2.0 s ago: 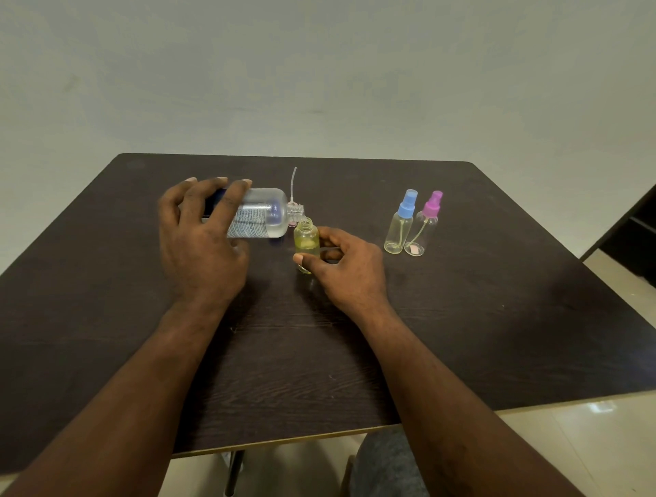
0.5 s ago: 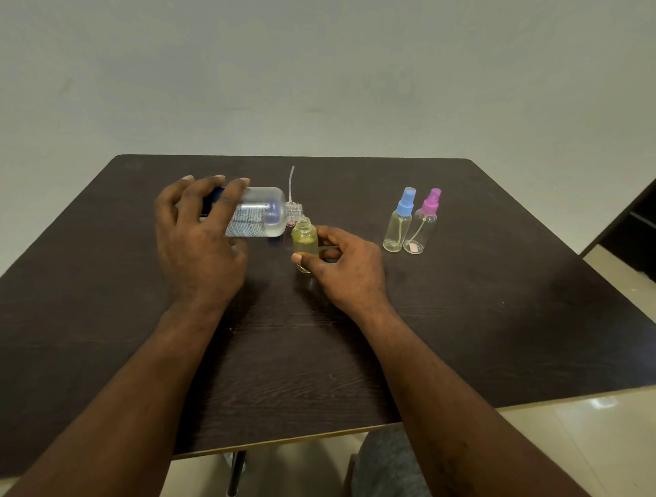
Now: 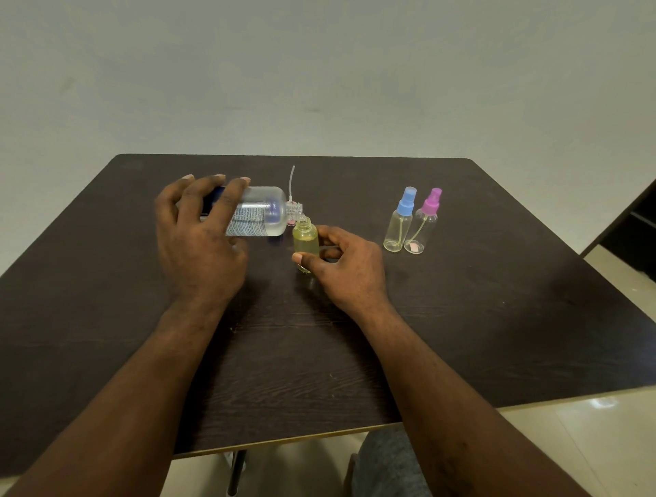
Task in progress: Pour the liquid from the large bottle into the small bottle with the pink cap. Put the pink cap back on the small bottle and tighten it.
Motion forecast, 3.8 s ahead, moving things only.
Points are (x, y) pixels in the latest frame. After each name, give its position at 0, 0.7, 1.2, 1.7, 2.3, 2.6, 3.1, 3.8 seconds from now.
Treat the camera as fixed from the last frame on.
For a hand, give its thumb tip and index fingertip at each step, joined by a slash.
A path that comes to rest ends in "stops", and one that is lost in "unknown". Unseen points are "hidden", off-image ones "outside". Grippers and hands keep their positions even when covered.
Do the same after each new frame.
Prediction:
large clear bottle with blue label: (243, 210) (243, 212) (257, 224) (244, 216) (237, 216) stops
left hand: (225, 232)/(231, 178) (227, 233)/(233, 181) (255, 246)/(246, 196) (270, 235)/(231, 197) (262, 246)/(217, 209) (262, 262)/(246, 246) (303, 264)/(288, 247) (315, 260)/(287, 241)
right hand: (297, 254)/(310, 224) (298, 255)/(309, 225) (300, 250)/(311, 226) (299, 251)/(312, 224) (298, 252)/(312, 224) (295, 254)/(309, 229) (292, 257)/(305, 232) (333, 227)/(326, 220)

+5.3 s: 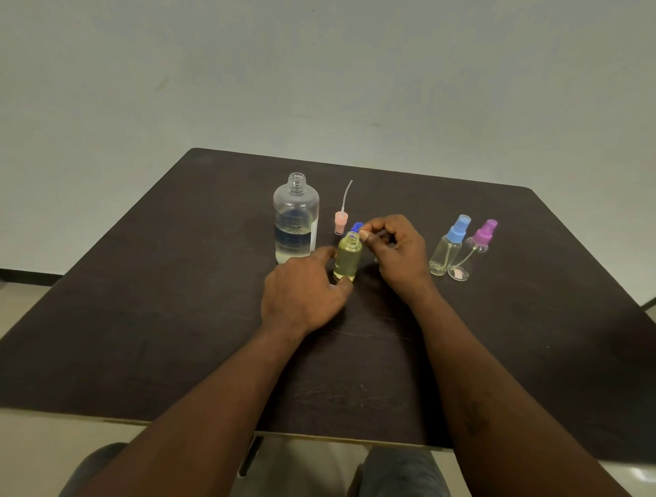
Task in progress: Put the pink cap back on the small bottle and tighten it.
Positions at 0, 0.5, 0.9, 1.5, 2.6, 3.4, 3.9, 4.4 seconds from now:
pink spray cap with tube: (340, 221) (340, 221) (340, 221) (340, 221) (340, 221) (340, 221) (340, 221) (364, 213)
dark blue screw cap: (358, 227) (386, 250) (386, 243) (356, 222) (347, 237) (343, 237) (330, 241) (330, 241)
left hand: (350, 268)/(339, 248) (355, 267)/(339, 252) (357, 271)/(337, 245) (352, 268)/(337, 243) (355, 262)/(341, 240) (355, 262)/(340, 234) stops
right hand: (364, 235)/(364, 234) (379, 251)/(395, 241) (373, 242)/(382, 230) (357, 230)/(358, 207) (344, 247)/(346, 223) (351, 249)/(349, 235) (353, 221)/(362, 214) (354, 218)/(367, 215)

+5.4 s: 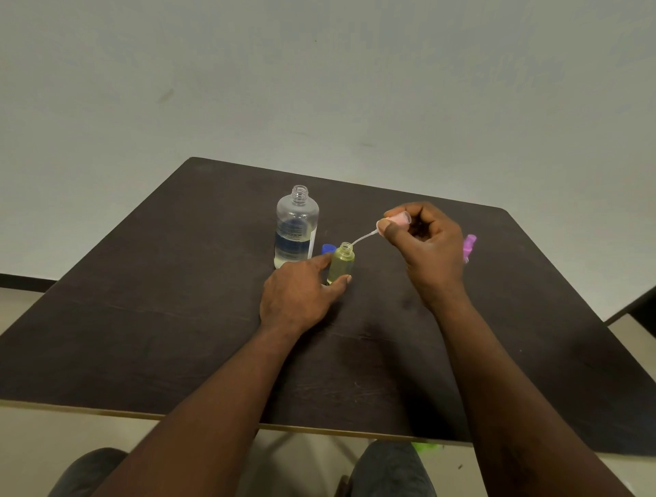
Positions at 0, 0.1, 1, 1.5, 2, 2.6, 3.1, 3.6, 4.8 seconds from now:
pink spray cap with tube: (397, 221) (367, 229) (349, 240) stops
right hand: (385, 224)/(390, 220) (359, 235)/(364, 228) (339, 247)/(355, 237) (346, 248)/(351, 240) (330, 249)/(347, 245) (345, 246)/(339, 239) (341, 247)/(341, 243) (339, 244)/(337, 236) (351, 247)/(359, 246)

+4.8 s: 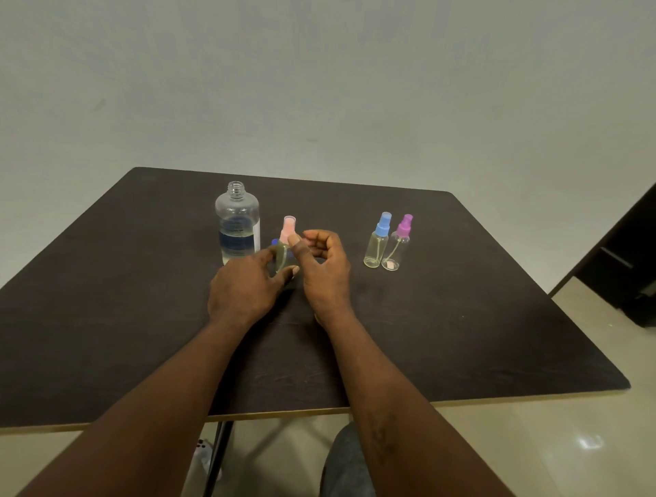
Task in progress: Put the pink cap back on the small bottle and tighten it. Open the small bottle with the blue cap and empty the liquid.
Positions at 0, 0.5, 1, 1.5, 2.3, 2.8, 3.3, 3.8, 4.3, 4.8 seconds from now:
small clear bottle: (375, 251) (375, 251) (373, 246) (375, 249) (294, 276) (286, 275) (277, 288) (267, 293) stops
light blue spray cap with tube: (383, 224) (383, 224) (376, 224) (408, 229) (305, 246) (301, 248) (278, 261) (268, 266) stops
small spray bottle with purple cap: (398, 243) (398, 243) (399, 232) (371, 234) (371, 234) (318, 234) (335, 240) (332, 232) (334, 236) (327, 237)
left hand: (294, 260)/(278, 239) (290, 269)/(268, 251) (290, 274)/(265, 276) (303, 281)/(274, 295) (312, 280)/(282, 289) (303, 280)/(279, 283) (292, 291)/(275, 287) (283, 297)/(267, 288) stops
right hand: (293, 237)/(303, 235) (364, 250)/(383, 243) (367, 240)/(384, 238) (379, 237)/(379, 241) (362, 234)/(379, 225) (321, 246)/(332, 220) (322, 251)/(341, 229) (317, 243)/(361, 222) (315, 245)/(332, 238) (325, 260)/(337, 263)

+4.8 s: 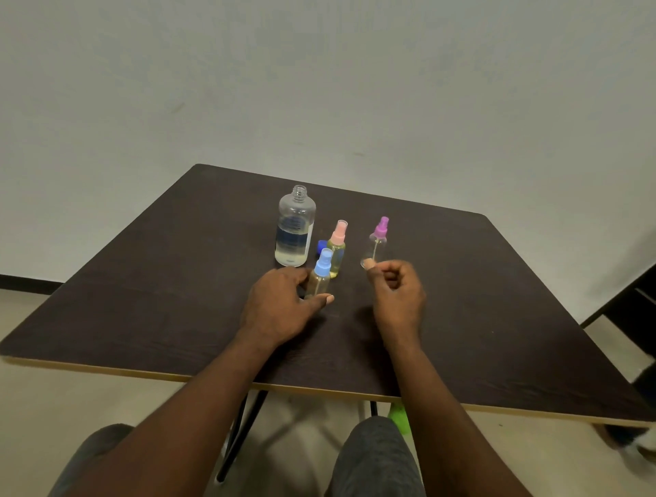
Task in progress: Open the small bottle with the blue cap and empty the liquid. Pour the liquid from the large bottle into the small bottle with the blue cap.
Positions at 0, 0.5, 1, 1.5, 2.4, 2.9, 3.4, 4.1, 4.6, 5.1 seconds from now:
small clear bottle: (317, 286) (324, 297) (326, 295) (325, 296) (328, 290) (318, 282) (314, 279) (316, 279) (319, 281) (330, 281)
light blue spray cap with tube: (324, 262) (335, 275) (333, 269) (333, 271) (353, 259) (352, 261) (343, 265) (343, 265) (343, 265) hidden
left hand: (333, 292)/(318, 281) (329, 301)/(326, 293) (338, 303)/(330, 294) (334, 301)/(325, 292) (339, 304)/(327, 296) (329, 293)/(319, 283) (326, 288)/(314, 283) (331, 291)/(312, 276) (316, 294)/(314, 281) (298, 260)/(265, 231)
right hand: (371, 263)/(380, 267) (319, 280)/(320, 269) (329, 277)/(330, 268) (322, 279)/(336, 263) (342, 272)/(352, 253) (351, 268)/(356, 259) (358, 273)/(359, 265) (353, 262)/(357, 259) (313, 286)/(325, 270) (322, 278)/(335, 274)

